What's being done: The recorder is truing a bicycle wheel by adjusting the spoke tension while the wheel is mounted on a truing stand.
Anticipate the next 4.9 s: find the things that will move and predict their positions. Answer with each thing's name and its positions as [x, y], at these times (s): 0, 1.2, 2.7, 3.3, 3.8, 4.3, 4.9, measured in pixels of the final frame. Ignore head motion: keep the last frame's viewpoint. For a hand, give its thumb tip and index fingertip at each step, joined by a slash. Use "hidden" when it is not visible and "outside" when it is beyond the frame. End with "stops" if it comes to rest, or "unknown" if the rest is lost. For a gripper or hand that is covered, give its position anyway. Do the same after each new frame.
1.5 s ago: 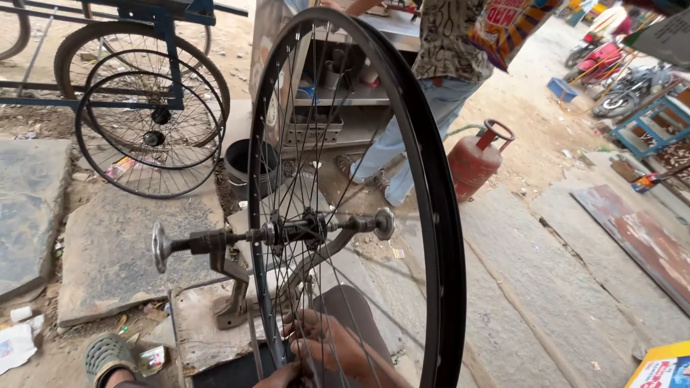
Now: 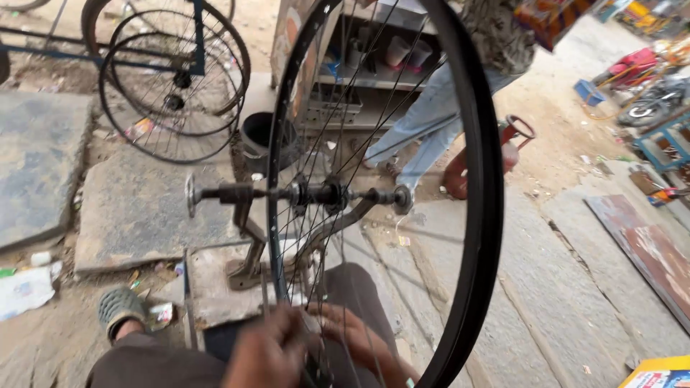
black spoked bicycle wheel: [321, 195] [308, 201] [334, 189] [326, 190] stops
left hand: [305, 327]/[305, 317] [245, 168]/[238, 153] [276, 338]/[252, 310] [275, 334]/[255, 311] [276, 332]/[254, 309] [277, 333]/[263, 312] [276, 334]/[265, 313]
right hand: [320, 317]/[302, 313] [332, 307]/[325, 324] [298, 337]/[303, 338] outside/[319, 375] outside/[329, 379] outside/[334, 369] outside/[317, 375]

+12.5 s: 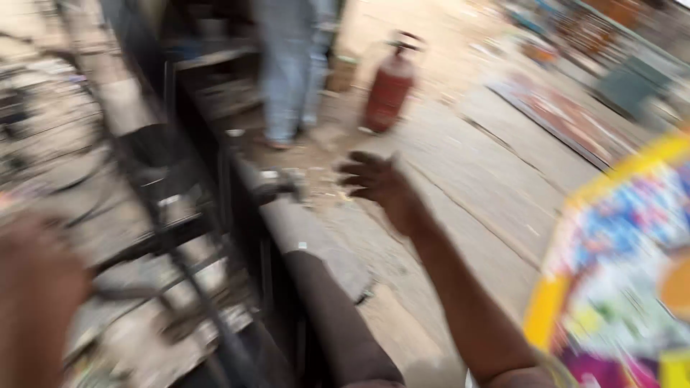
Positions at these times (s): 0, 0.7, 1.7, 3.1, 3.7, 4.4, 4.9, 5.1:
black spoked bicycle wheel: [205, 205] [180, 226] [216, 194] [186, 214] [191, 211] [188, 213] [161, 237] [161, 236]
left hand: [69, 238]/[74, 233] [44, 227]/[55, 229] [205, 374]/[179, 361] [219, 374]/[204, 366] [223, 372]/[206, 360] [220, 372]/[206, 364] [220, 376]/[207, 371] [220, 374]/[203, 370]
right hand: [398, 153]/[351, 156] [116, 110]/[101, 136] [250, 354]/[265, 352] outside outside outside outside outside

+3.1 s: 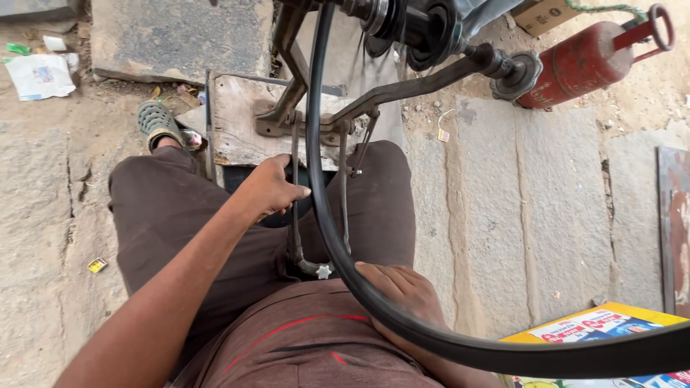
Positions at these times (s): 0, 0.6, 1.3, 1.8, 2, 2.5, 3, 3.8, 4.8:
black spoked bicycle wheel: [415, 26] [415, 26] [411, 27] [414, 26] [412, 25] [423, 21] [414, 18] [408, 21] [397, 39]
left hand: [308, 192]/[295, 176] [310, 192]/[298, 172] [309, 191]/[298, 176] [308, 194]/[297, 181] [309, 193]/[295, 177] [311, 193]/[288, 177] [317, 191]/[328, 170] [318, 195]/[327, 183] [344, 222]/[332, 217]
right hand: [366, 295]/[362, 267] [361, 295]/[363, 266] [351, 264]/[348, 238] [386, 319]/[407, 295] [440, 333]/[444, 309] [422, 248]/[411, 235] [339, 147]/[335, 123] [341, 158]/[334, 134] [343, 171]/[336, 147]

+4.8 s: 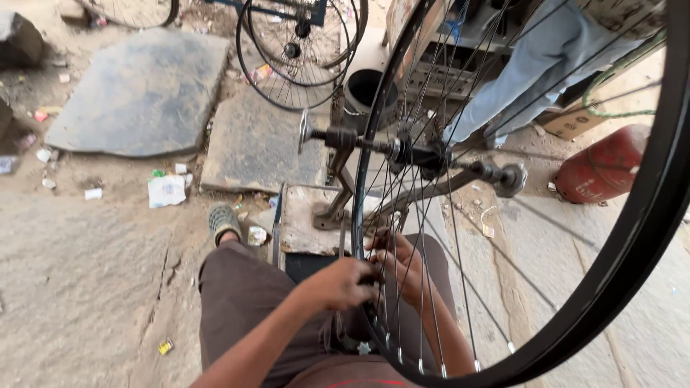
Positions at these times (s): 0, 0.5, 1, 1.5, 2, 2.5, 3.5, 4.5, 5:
black spoked bicycle wheel: [418, 156] [422, 154] [416, 152] [417, 164] [417, 158] [427, 155] stops
small metal spoke wrench: hidden hidden [414, 332] hidden hidden hidden [359, 159] hidden hidden
left hand: [383, 299]/[374, 296] [399, 306]/[368, 288] [402, 330]/[438, 322] [376, 295]/[376, 289] [360, 192]/[363, 183] [361, 95]/[356, 81] [343, 151]/[356, 145] [353, 278]/[347, 268] [352, 278]/[347, 266]
right hand: [381, 254]/[376, 235] [385, 255]/[375, 240] [415, 268]/[393, 263] [383, 249]/[371, 244] [415, 262]/[384, 294] [480, 37]/[463, 51] [372, 285]/[377, 295] stops

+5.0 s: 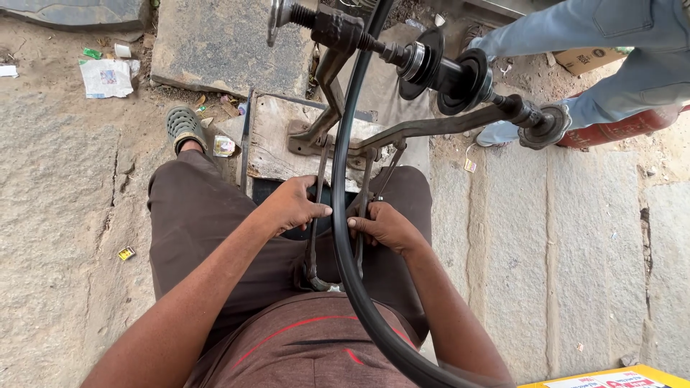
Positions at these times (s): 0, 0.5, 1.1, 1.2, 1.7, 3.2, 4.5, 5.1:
left hand: [330, 212]/[326, 198] [330, 214]/[326, 196] [329, 214]/[324, 196] [329, 213]/[325, 198] [329, 213]/[323, 203] [326, 212]/[315, 190] [351, 248]/[368, 236] [350, 253]/[356, 233]
right hand: [347, 221]/[352, 227] [348, 222]/[350, 225] [351, 227]/[355, 228] [356, 244]/[363, 225] [369, 311]/[369, 281] [354, 285]/[353, 263] [393, 203]/[373, 180] [389, 198]/[376, 175]

